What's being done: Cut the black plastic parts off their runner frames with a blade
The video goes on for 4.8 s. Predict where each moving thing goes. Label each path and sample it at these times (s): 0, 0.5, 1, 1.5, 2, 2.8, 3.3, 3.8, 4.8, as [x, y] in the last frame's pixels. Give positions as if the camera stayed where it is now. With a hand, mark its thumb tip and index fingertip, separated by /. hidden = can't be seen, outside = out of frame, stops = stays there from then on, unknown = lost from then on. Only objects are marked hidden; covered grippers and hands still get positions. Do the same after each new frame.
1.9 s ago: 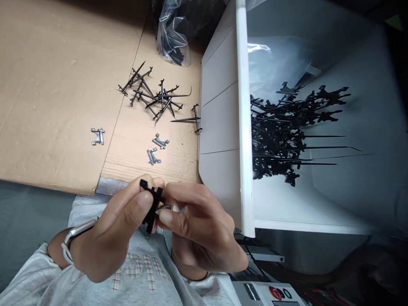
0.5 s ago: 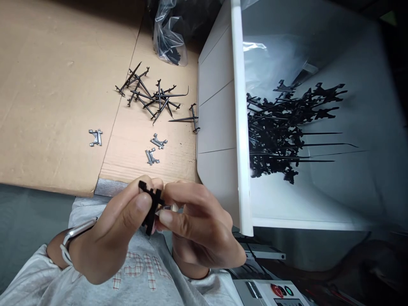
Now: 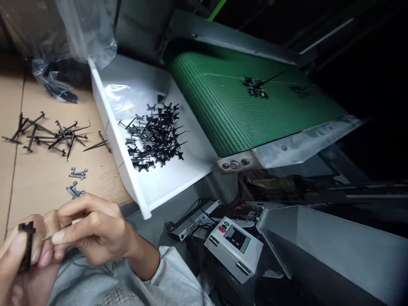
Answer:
small cutting blade with pale handle: hidden [93, 205] [93, 207] [96, 199] [86, 218] [70, 221] [71, 225] [66, 232] [57, 246]
black plastic H-shaped part: [75, 191] [75, 191] [75, 191] [81, 197] [82, 205] [68, 214] [73, 238] [72, 248] [62, 222]

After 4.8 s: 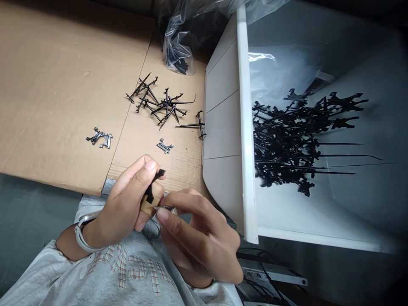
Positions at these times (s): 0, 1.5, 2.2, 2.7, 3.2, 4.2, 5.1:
small cutting blade with pale handle: [163, 208] [195, 177] [179, 207] [181, 208] [177, 209] [184, 202] [174, 208]
black plastic H-shaped part: [153, 184] [175, 190] [163, 202] [165, 202] [162, 213] [164, 192] [160, 205]
left hand: [161, 155]/[156, 185] [188, 215]/[192, 168] [171, 234]/[189, 195] [169, 224]/[194, 188] [176, 207]/[180, 200] [162, 175]/[164, 200] [156, 178]/[153, 211]
right hand: [159, 208]/[152, 219] [185, 180]/[195, 179] [180, 210]/[168, 213] [173, 212]/[167, 215] [176, 213]/[169, 220] [176, 210]/[196, 201] [173, 213]/[164, 215]

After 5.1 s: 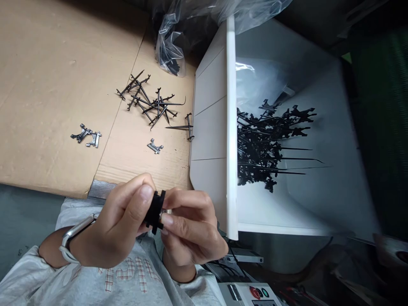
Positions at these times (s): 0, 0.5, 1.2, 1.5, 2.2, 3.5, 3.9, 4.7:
small cutting blade with pale handle: [167, 212] [167, 215] [168, 211] [167, 209] [171, 217] [174, 219] stops
black plastic H-shaped part: [155, 212] [157, 215] [159, 210] [157, 210] [160, 217] [163, 225] stops
left hand: [150, 182]/[145, 215] [152, 188]/[149, 222] [150, 184]/[147, 216] [148, 186]/[145, 215] [153, 189]/[151, 224] [157, 201]/[150, 226] [156, 192]/[154, 224] [161, 190]/[146, 223]
right hand: [165, 217]/[158, 221] [165, 223]/[157, 227] [163, 214]/[160, 224] [162, 213]/[160, 218] [173, 228]/[164, 235] [172, 232]/[167, 236] [173, 232]/[169, 236] [173, 230]/[170, 234]

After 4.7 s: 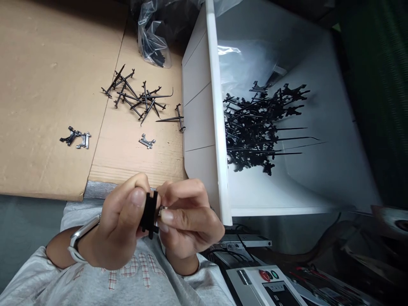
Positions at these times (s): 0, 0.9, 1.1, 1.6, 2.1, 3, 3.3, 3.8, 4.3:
small cutting blade with pale handle: [163, 209] [163, 214] [162, 212] [164, 213] [164, 211] [176, 192] [175, 197] [167, 194] [173, 190]
black plastic H-shaped part: [150, 214] [151, 216] [150, 215] [151, 215] [152, 217] [159, 210] [157, 206] [148, 199] [67, 149]
left hand: [144, 182]/[135, 216] [143, 188]/[141, 219] [143, 189]/[139, 218] [147, 184]/[141, 219] [149, 186]/[137, 217] [152, 185]/[150, 214] [151, 180]/[148, 212] [134, 176]/[133, 207] [64, 146]/[56, 158]
right hand: [161, 221]/[156, 224] [157, 218]/[154, 229] [157, 220]/[154, 229] [158, 221]/[158, 231] [160, 218]/[160, 229] [163, 208]/[182, 197] [165, 215]/[183, 203] [168, 197]/[178, 192] [173, 176]/[180, 175]

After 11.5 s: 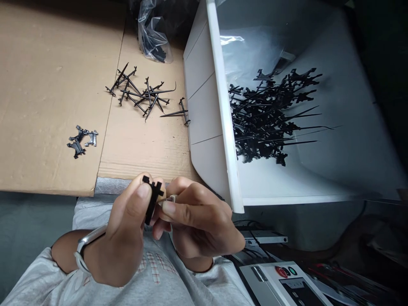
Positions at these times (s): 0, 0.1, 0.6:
small cutting blade with pale handle: [170, 200] [170, 199] [180, 182]
black plastic H-shaped part: [153, 198] [153, 199] [161, 197]
right hand: [166, 206]/[151, 207] [176, 201]/[167, 209] [165, 196]/[182, 178]

